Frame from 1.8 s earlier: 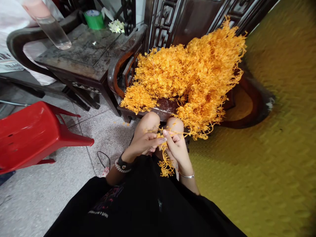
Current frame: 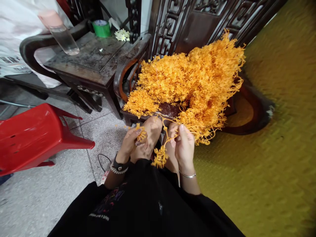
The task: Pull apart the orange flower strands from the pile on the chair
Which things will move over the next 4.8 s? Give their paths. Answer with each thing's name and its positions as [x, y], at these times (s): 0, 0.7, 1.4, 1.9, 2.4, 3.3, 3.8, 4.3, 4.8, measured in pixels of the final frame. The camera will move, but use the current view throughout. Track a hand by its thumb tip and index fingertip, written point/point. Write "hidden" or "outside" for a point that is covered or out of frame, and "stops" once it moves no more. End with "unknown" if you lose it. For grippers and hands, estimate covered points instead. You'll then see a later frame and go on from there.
orange flower strand: [167, 140] [176, 132] [187, 139] [189, 141] [180, 133] [165, 154] [174, 166] [181, 167] [162, 164]
small bunch of orange florets: [142, 134] [135, 97] hidden hidden hidden hidden hidden hidden hidden
left hand: [143, 127]/[138, 140] [137, 95]/[136, 98] [142, 96]/[142, 97] [190, 149]/[188, 141] [187, 150]/[175, 139] [169, 132]/[167, 132] [166, 135]/[168, 127] [170, 143]/[163, 140] [164, 144]/[154, 151]
right hand: [182, 124]/[173, 132] [200, 115]/[189, 124] [212, 114]/[201, 125] [206, 113]/[199, 121] [203, 120]/[190, 125] [157, 147]/[158, 152] [158, 150]/[161, 159] [169, 155]/[167, 158] [164, 154]/[172, 164]

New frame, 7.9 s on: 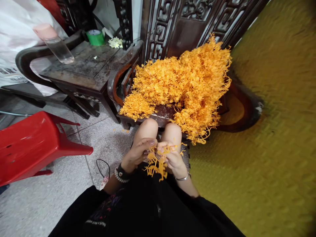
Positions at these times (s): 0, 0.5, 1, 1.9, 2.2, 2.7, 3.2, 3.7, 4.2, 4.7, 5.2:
orange flower strand: [161, 158] [179, 149] [168, 153] [162, 148] [159, 157] [166, 149] [164, 152] [163, 149] [169, 155] [163, 152] [165, 150]
small bunch of orange florets: hidden [153, 143] hidden hidden [150, 142] [138, 140] [142, 145] [143, 147] [135, 143] [137, 139] [150, 149]
left hand: [154, 139]/[152, 150] [158, 133]/[149, 145] [158, 138]/[157, 139] [159, 140]/[152, 146] [162, 146]/[151, 153] [140, 132]/[146, 139] [138, 141]/[147, 149] [153, 145]/[152, 153] [138, 139]/[135, 150] [139, 131]/[141, 137] [158, 148]/[156, 152]
right hand: [159, 149]/[161, 155] [178, 139]/[176, 149] [162, 143]/[169, 150] [154, 147]/[156, 151] [153, 156]/[159, 161] [167, 148]/[164, 152] [159, 148]/[158, 150] [155, 144]/[155, 148] [166, 153]/[166, 161] [156, 146]/[155, 148] [155, 143]/[157, 149]

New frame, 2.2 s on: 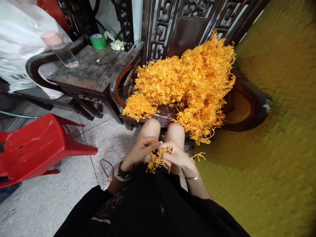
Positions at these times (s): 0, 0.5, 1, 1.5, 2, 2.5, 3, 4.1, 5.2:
orange flower strand: [161, 157] [167, 149] [166, 152] [164, 149] [171, 155] [165, 152] [166, 150] [162, 149] [164, 151]
small bunch of orange florets: [152, 142] [140, 140] [143, 145] [145, 147] [137, 143] [138, 139] [151, 149] [141, 139] [148, 157]
left hand: [163, 146]/[153, 153] [142, 133]/[147, 139] [140, 141]/[149, 149] [154, 144]/[154, 153] [140, 139]/[137, 150] [140, 131]/[143, 137] [159, 148]/[158, 152] [150, 135]/[151, 141] [159, 163]/[156, 164]
right hand: [155, 156]/[161, 160] [168, 148]/[166, 152] [161, 148]/[160, 150] [157, 144]/[157, 148] [167, 153]/[168, 160] [158, 145]/[157, 148] [156, 143]/[159, 149] [151, 152]/[159, 138] [155, 152]/[161, 139]

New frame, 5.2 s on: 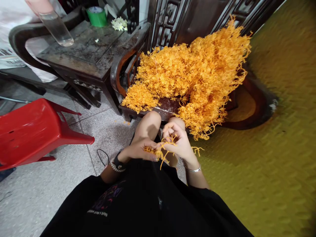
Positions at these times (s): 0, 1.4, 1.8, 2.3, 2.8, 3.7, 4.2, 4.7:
orange flower strand: [167, 145] [159, 153] [162, 157] [173, 141] [172, 141] hidden hidden hidden
small bunch of orange florets: [150, 150] [141, 140] [147, 152] [144, 145] [127, 101] hidden hidden hidden
left hand: [161, 156]/[157, 157] [152, 139]/[146, 149] [156, 145]/[147, 154] [150, 134]/[145, 144] [139, 101]/[140, 103] [154, 99]/[153, 92] [198, 120]/[199, 114] [205, 125]/[216, 110]
right hand: [158, 146]/[164, 133] [150, 153]/[151, 156] [153, 159]/[158, 163] [180, 140]/[180, 150] [186, 128]/[185, 142] unknown

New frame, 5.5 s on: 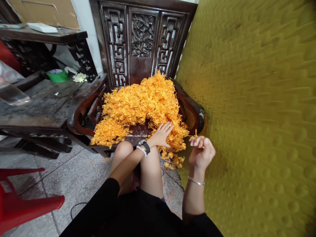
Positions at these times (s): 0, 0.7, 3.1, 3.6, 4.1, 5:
orange flower strand: [178, 151] [199, 107] hidden [176, 154] [125, 182] [129, 175]
left hand: [173, 146]/[174, 125] [167, 127]/[171, 111] [162, 128]/[164, 125] [132, 140]/[171, 123] [120, 169]/[108, 137] [125, 174]/[138, 151]
right hand: [207, 137]/[200, 149] [248, 104]/[235, 119] unknown

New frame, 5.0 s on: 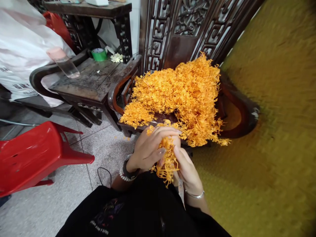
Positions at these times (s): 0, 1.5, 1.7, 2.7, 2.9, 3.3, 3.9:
orange flower strand: [167, 157] [165, 154] [166, 154] [163, 147] [163, 146] [161, 145] [159, 151]
left hand: [169, 155]/[181, 137] [162, 138]/[161, 144] [162, 137]/[162, 141] [154, 130]/[155, 139] [143, 115]/[144, 123] [131, 107]/[128, 107] [162, 135]/[160, 141]
right hand: [173, 147]/[160, 150] [179, 143]/[177, 154] [179, 142]/[177, 153] [186, 136]/[183, 144] [184, 134]/[181, 140] [179, 132]/[177, 133] [159, 142]/[162, 143]

